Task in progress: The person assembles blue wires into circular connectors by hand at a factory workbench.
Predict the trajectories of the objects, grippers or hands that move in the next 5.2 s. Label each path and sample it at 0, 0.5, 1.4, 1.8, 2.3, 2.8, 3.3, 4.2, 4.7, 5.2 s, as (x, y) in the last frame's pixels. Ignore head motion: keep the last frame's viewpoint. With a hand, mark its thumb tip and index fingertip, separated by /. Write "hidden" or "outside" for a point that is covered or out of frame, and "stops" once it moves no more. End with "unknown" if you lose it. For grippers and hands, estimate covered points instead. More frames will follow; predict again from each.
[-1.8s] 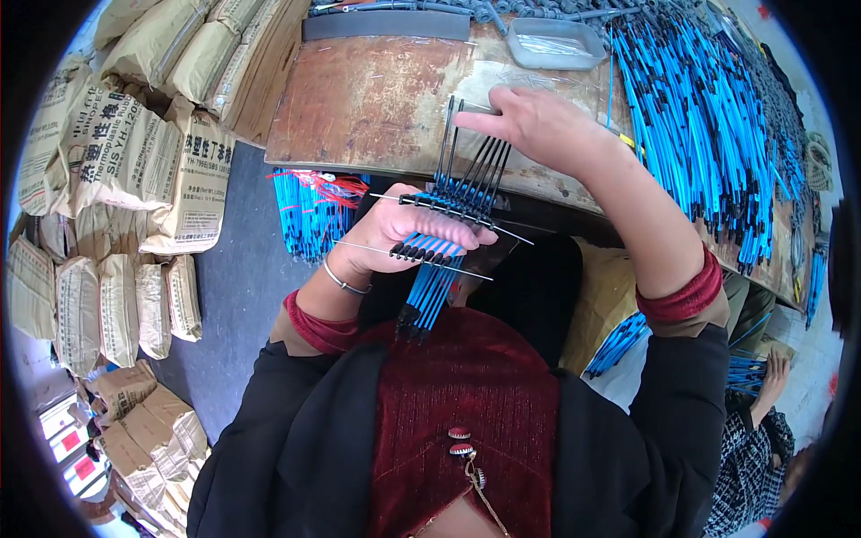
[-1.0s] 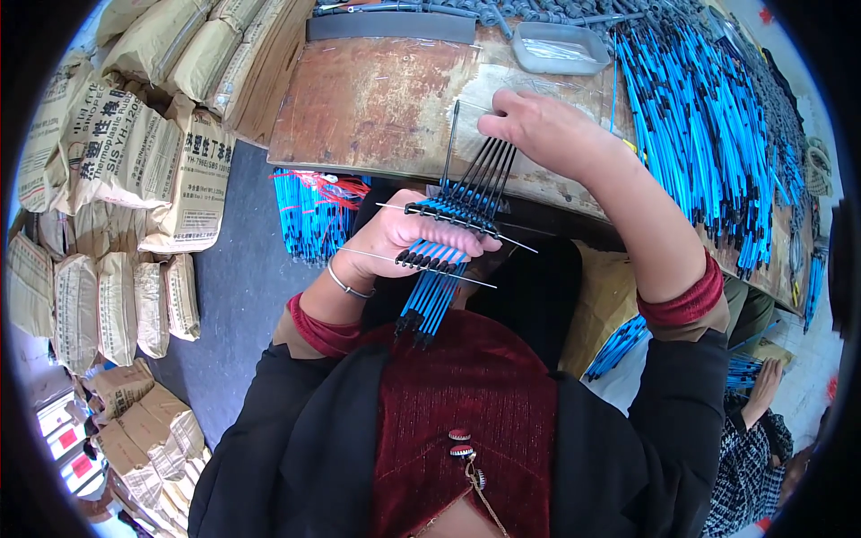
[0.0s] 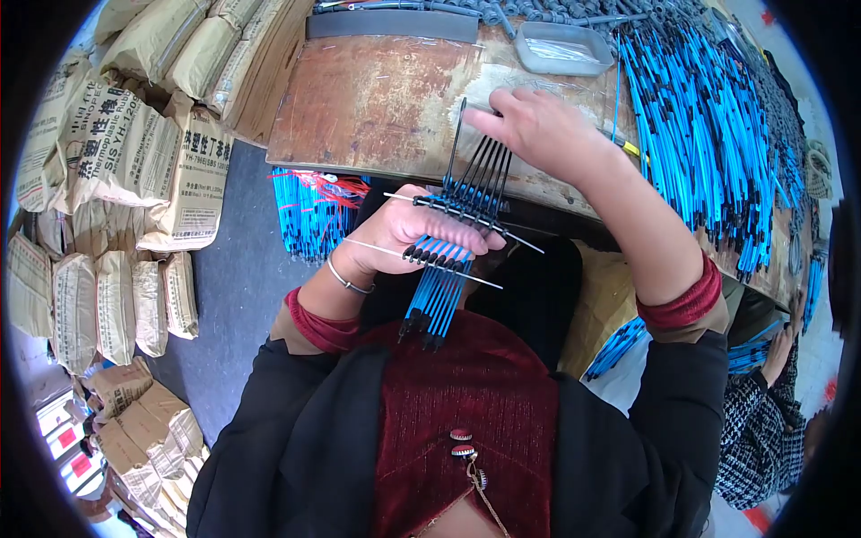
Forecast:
bundle of blue and black ribs: (452, 231) (484, 369) (503, 279) (494, 279) (487, 274) (488, 262) (483, 272) (489, 261) (476, 273) (479, 270)
gray circular connector: hidden hidden hidden hidden hidden hidden hidden (451, 48) (442, 202) (452, 208)
left hand: (464, 253)/(482, 247) (478, 403)/(494, 395) (518, 294)/(529, 279) (476, 260)/(478, 225) (486, 241)/(496, 232) (471, 220)/(477, 200) (455, 216)/(457, 211) (455, 59)/(446, 45) (433, 200)/(443, 162) (441, 208)/(460, 173)
right hand: (510, 129)/(493, 122) (516, 271)/(485, 264) (487, 283)/(516, 247) (478, 272)/(512, 250) (473, 259)/(500, 240) (474, 251)/(500, 233) (472, 258)/(496, 240) (470, 253)/(496, 237) (463, 269)/(484, 247) (467, 261)/(487, 238)

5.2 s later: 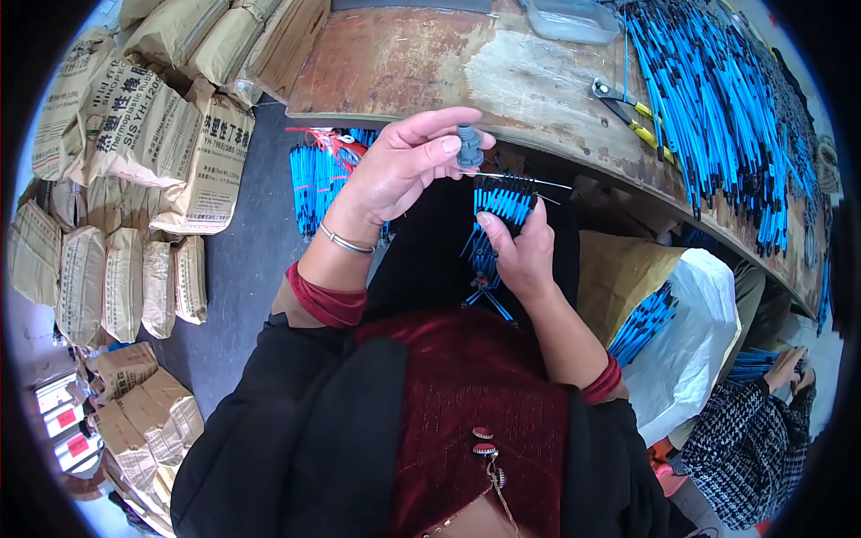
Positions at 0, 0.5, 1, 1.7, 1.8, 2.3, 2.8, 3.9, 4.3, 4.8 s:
bundle of blue and black ribs: (495, 226) (494, 221) (493, 217) (491, 212) (490, 214) (485, 214) (482, 212) (479, 243) (496, 223) (478, 222)
gray circular connector: (468, 147) (471, 145) (475, 147) (472, 148) (472, 153) (467, 156) (462, 155) (472, 197) (503, 159) (464, 163)
left hand: (457, 143)/(476, 114) (459, 144)/(477, 116) (464, 165)/(480, 123) (474, 176)/(474, 129) (474, 174)/(472, 130) (465, 182)/(468, 145) (465, 180)/(462, 141) (458, 221)/(480, 181) (491, 178)/(486, 155) (469, 184)/(461, 153)
right hand: (483, 215)/(504, 194) (484, 210)/(505, 191) (483, 205)/(504, 188) (477, 205)/(501, 187) (479, 206)/(501, 188) (478, 204)/(498, 190) (476, 199)/(493, 183) (482, 223)/(466, 214) (501, 198)/(492, 187) (483, 211)/(491, 199)

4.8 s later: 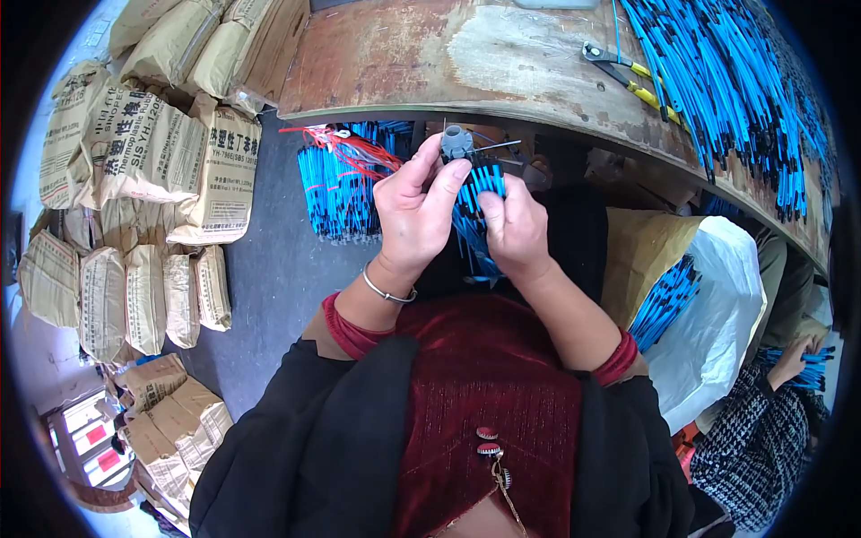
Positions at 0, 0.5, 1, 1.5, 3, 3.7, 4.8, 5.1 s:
bundle of blue and black ribs: (476, 202) (461, 201) (466, 203) (458, 214) (460, 236) (456, 241) (460, 265) (448, 292)
gray circular connector: (456, 143) (442, 140) (441, 138) (428, 144) (460, 181) (471, 167) (505, 179) (499, 236)
yellow-handled pliers: (628, 77) (628, 77) (628, 77) (628, 77) (628, 77) (738, 94) (588, 211) (601, 304)
left hand: (462, 163)/(451, 132) (446, 158)/(439, 128) (458, 157)/(446, 127) (451, 170)/(443, 140) (491, 183)/(482, 183) (500, 184)/(498, 159) (538, 232)/(521, 175) (508, 294)/(525, 234)
right hand: (482, 190)/(490, 178) (464, 183)/(477, 159) (473, 181)/(478, 157) (455, 187)/(468, 187) (599, 101)/(605, 75) (734, 86)/(729, 51) (619, 215)/(586, 169) (606, 332)/(575, 290)

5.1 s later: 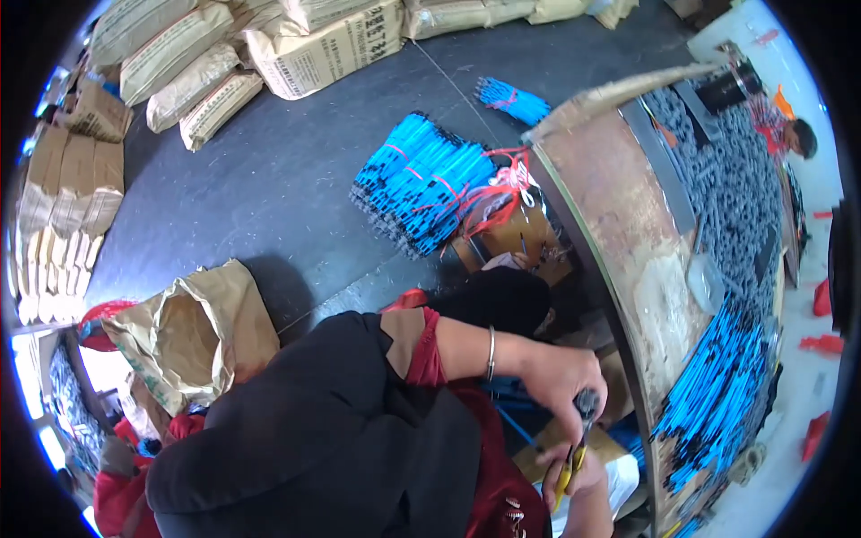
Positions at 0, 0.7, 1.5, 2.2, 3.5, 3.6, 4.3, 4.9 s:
bundle of blue and black ribs: (518, 399) (556, 392) (557, 395) (555, 397) (555, 387) (556, 388) (544, 404) (543, 426)
gray circular connector: (587, 401) (583, 363) (588, 365) (586, 368) (586, 351) (586, 352) (578, 380) (565, 398)
yellow-handled pliers: (572, 460) (588, 405) (569, 421) (580, 411) (597, 409) (598, 407) (574, 429) (541, 451)
left hand: (573, 438)/(595, 409) (576, 408)/(599, 380) (575, 412)/(595, 391) (582, 408)/(596, 388) (574, 396)/(600, 366) (573, 397)/(599, 367) (560, 417)/(589, 393) (546, 427)/(576, 410)
right hand: (571, 478)/(561, 441) (590, 440)/(620, 410) (561, 479)/(562, 425) (584, 448)/(603, 413) (581, 428)/(607, 406) (588, 423)/(612, 404) (571, 456)/(588, 418) (538, 495)/(529, 450)

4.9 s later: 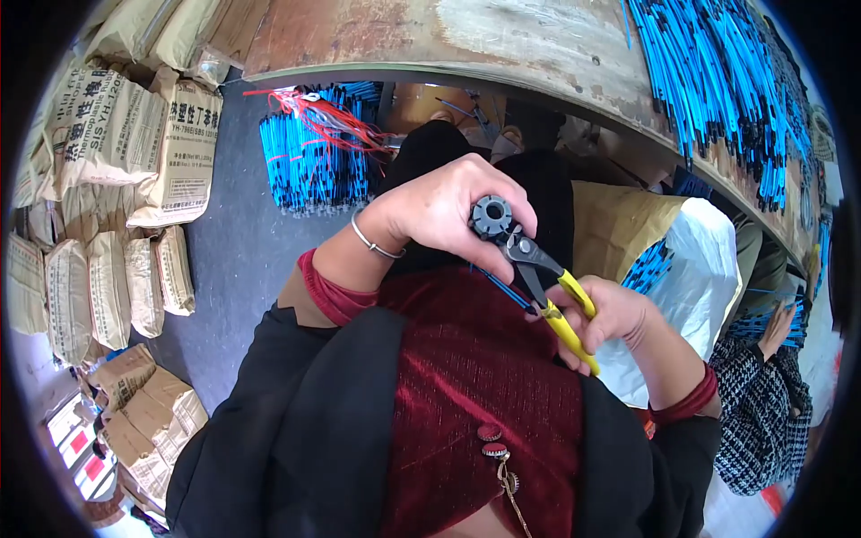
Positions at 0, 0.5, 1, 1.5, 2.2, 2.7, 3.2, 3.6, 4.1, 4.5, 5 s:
bundle of blue and black ribs: (495, 269) (488, 266) (483, 257) (479, 255) (415, 174) (513, 199) (534, 281) (519, 285) (499, 281) (512, 252) (498, 240)
gray circular connector: (491, 217) (491, 208) (493, 198) (472, 198) (325, 102) hidden hidden hidden hidden hidden hidden
yellow-handled pliers: (549, 289) (550, 282) (566, 247) (561, 251) (569, 37) (585, 64) stops
left hand: (502, 266)/(523, 219) (508, 268)/(526, 226) (517, 247)/(521, 212) (502, 244)/(508, 208) (393, 114)/(390, 73) (352, 104)/(376, 116) (442, 155)/(453, 132) (465, 198)/(488, 228) (487, 263)/(490, 261) (484, 242)/(489, 240) (476, 218)/(474, 219)
right hand: (583, 347)/(541, 295) (587, 348)/(534, 299) (599, 287)/(582, 223) (588, 289)/(575, 251) (584, 78)/(607, 56) (553, 258)/(580, 175) (538, 287)/(536, 255) (519, 295)/(523, 260) (498, 289)/(514, 255) (511, 252)/(541, 211) (503, 226)/(530, 185)

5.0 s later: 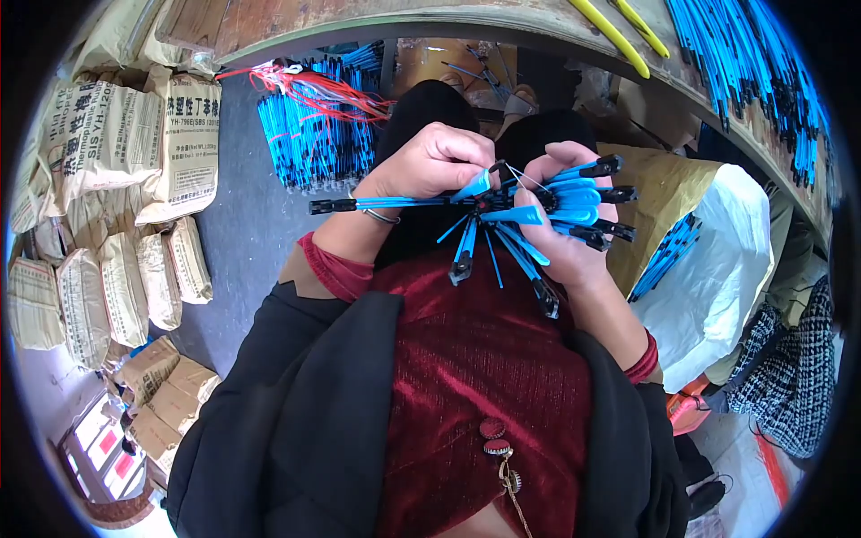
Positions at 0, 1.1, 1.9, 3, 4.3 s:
bundle of blue and black ribs: (511, 213) (519, 166) (485, 195) (432, 117) (506, 223)
left hand: (485, 186)/(483, 188) (471, 132)/(492, 118) (476, 198)/(488, 175) (410, 88)/(407, 81) (489, 249)/(503, 215)
right hand: (517, 196)/(547, 147) (517, 162)/(548, 125) (503, 242)/(529, 129) (495, 198)/(499, 183) (499, 249)/(505, 195)

